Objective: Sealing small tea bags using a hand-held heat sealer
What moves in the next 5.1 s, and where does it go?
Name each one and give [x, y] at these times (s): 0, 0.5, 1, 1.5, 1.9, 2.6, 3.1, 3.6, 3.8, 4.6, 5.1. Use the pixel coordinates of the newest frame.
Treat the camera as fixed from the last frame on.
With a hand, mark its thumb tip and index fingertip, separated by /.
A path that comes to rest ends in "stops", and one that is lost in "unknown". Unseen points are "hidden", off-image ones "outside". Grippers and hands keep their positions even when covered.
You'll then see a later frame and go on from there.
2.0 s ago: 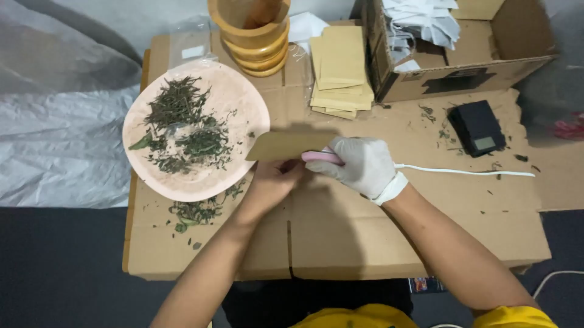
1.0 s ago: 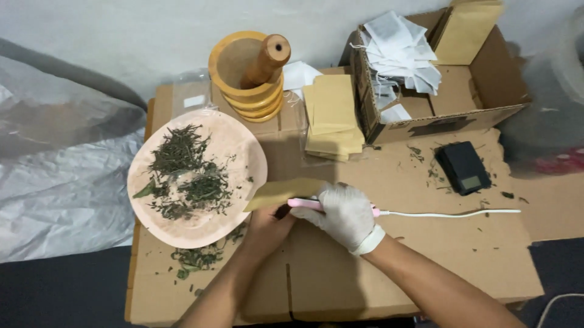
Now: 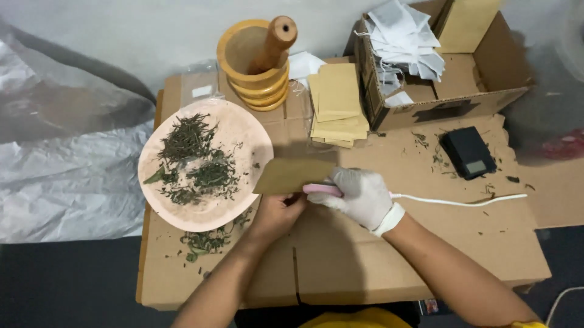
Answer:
pink hand-held heat sealer: [335, 191] [356, 179] [373, 176] [370, 177] [381, 162] [368, 177] [379, 162] [374, 165] [378, 163] [385, 177] [380, 170]
kraft paper pouch: [294, 176] [318, 159] [325, 152] [321, 157] [319, 151] [318, 154] [318, 152] [319, 155] [319, 153] [323, 154] [317, 152]
left hand: [313, 188]/[317, 181] [338, 172]/[340, 168] [339, 187]/[332, 198] [340, 181]/[340, 189] [338, 183]/[334, 194] [340, 178]/[337, 190] [336, 179]/[335, 186] [342, 183]/[337, 197] [339, 185]/[333, 197] [349, 185]/[342, 201] [340, 182]/[334, 199]
right hand: [313, 198]/[335, 188] [334, 180]/[358, 182] [354, 174]/[365, 175] [349, 174]/[363, 181] [365, 159]/[370, 167] [348, 173]/[354, 172] [364, 161]/[363, 167] [356, 169]/[356, 175] [361, 166]/[358, 168] [364, 150]/[364, 178] [358, 183]/[354, 164]

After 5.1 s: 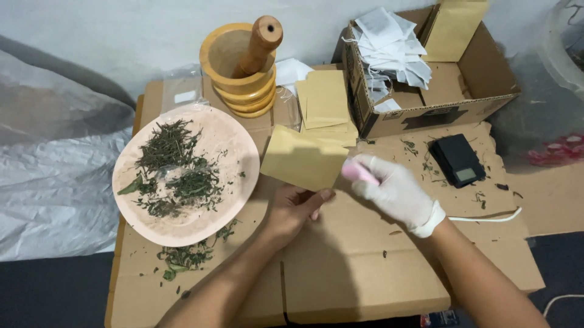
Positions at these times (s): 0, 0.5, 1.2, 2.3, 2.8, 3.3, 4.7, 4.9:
pink hand-held heat sealer: [370, 179] [356, 194] [377, 199] [357, 188] [363, 171] [367, 165] [352, 191] [349, 191]
kraft paper pouch: [304, 159] [307, 161] [304, 166] [306, 160] [308, 161] [308, 159] [312, 181] [311, 183]
left hand: [329, 191]/[323, 209] [327, 193]/[323, 207] [334, 196]/[327, 214] [329, 194]/[326, 208] [330, 194]/[323, 208] [328, 196]/[326, 205] [328, 187]/[324, 179] [327, 188]/[325, 185]
right hand: [347, 192]/[343, 172] [334, 193]/[337, 196] [349, 166]/[354, 190] [339, 193]/[342, 202] [345, 166]/[344, 181] [351, 161]/[351, 179] [334, 196]/[343, 180] [334, 196]/[341, 181]

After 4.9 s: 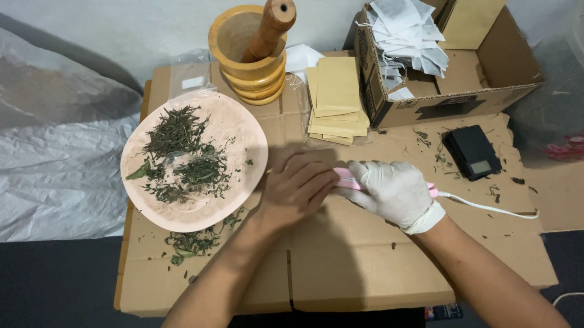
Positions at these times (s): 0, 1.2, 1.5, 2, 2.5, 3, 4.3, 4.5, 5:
pink hand-held heat sealer: [360, 182] [372, 183] [370, 180] [375, 175] [381, 173] [364, 173] [365, 164] stops
kraft paper pouch: [321, 173] [330, 176] [330, 177] [320, 166] [321, 175] [296, 165] [340, 197] [340, 200] [338, 201]
left hand: [339, 179]/[336, 176] [324, 174]/[319, 168] [327, 176]/[322, 171] [312, 164]/[310, 162] [298, 158]/[298, 159] [266, 142]/[267, 144] [316, 167]/[317, 168] stops
right hand: [344, 187]/[352, 172] [338, 192]/[345, 159] [336, 188]/[345, 173] [339, 180]/[349, 171] [350, 177]/[357, 169] [342, 183]/[351, 151] [353, 163]/[354, 170] [338, 171]/[336, 165] [341, 174]/[343, 165]

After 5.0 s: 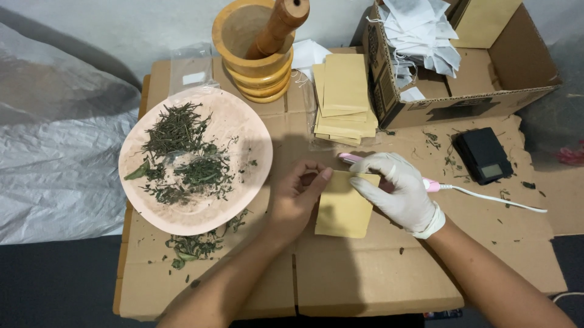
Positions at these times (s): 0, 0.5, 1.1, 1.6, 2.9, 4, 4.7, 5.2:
kraft paper pouch: [346, 205] [344, 206] [342, 195] [353, 159] [500, 23] [491, 3] outside [496, 1]
left hand: [325, 169]/[326, 171] [320, 171]/[322, 172] [319, 166]/[320, 166] [297, 158]/[303, 156] [339, 183]/[344, 171] [339, 184]/[345, 174] [338, 184]/[346, 175] [327, 177]/[331, 161]
right hand: [350, 177]/[352, 168] [349, 180]/[346, 167] [349, 184]/[353, 158] [358, 169]/[359, 158] [525, 13]/[527, 13] [507, 6]/outside [470, 35]/[478, 36] [463, 14]/[461, 21]

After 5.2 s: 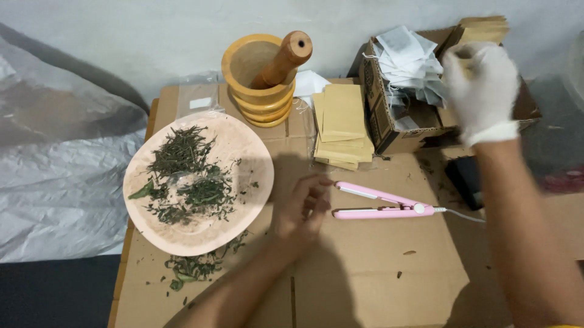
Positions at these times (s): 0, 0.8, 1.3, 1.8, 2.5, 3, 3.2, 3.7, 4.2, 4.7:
pink hand-held heat sealer: [385, 204] [385, 204] [385, 204] [385, 204] [385, 204] [375, 196] [390, 184] [375, 201] [374, 205] [372, 207]
white tea bag with string: hidden hidden [423, 42] [343, 206] [335, 190] [310, 169] [317, 176] [333, 202] stops
left hand: [326, 200]/[331, 184] [314, 184]/[321, 172] [315, 183]/[319, 171] [350, 206]/[345, 184] [339, 200]/[337, 184] [316, 176]/[312, 165] [319, 178]/[321, 177] [337, 211]/[339, 209] [338, 214]/[343, 217] [340, 212]/[348, 206]
right hand: [449, 55]/[447, 61] [409, 43]/[426, 49] [413, 40]/[417, 40] [338, 183]/[351, 180] [350, 177]/[354, 171] [354, 216]/[360, 180] [370, 195]/[366, 160] [346, 206]/[354, 172] [342, 212]/[356, 185] [340, 215]/[355, 187]

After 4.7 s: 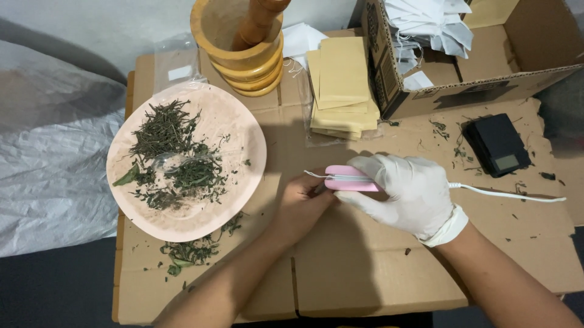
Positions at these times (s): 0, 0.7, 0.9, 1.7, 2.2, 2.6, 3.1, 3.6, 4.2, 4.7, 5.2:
pink hand-held heat sealer: [374, 182] [372, 182] [372, 188] [366, 166] [362, 162] [364, 162] [367, 166] [363, 177] [364, 177] [365, 182] [367, 183]
white tea bag with string: [335, 181] [333, 185] [323, 187] [324, 172] [321, 168] [319, 168] [317, 173] [317, 181] [318, 182] stops
left hand: [339, 189]/[348, 181] [347, 197]/[351, 159] [343, 197]/[341, 169] [336, 181]/[331, 153] [329, 174]/[327, 149] [333, 176]/[329, 149] [339, 181]/[336, 150] [340, 189]/[335, 162] [343, 193]/[338, 161] [342, 193]/[338, 165] [345, 195]/[338, 167]
right hand: [338, 193]/[355, 160] [342, 192]/[363, 161] [343, 195]/[355, 172] [346, 176]/[357, 154] [342, 175]/[356, 153] [342, 175]/[351, 149] [345, 178]/[355, 153] [346, 184]/[354, 164] stops

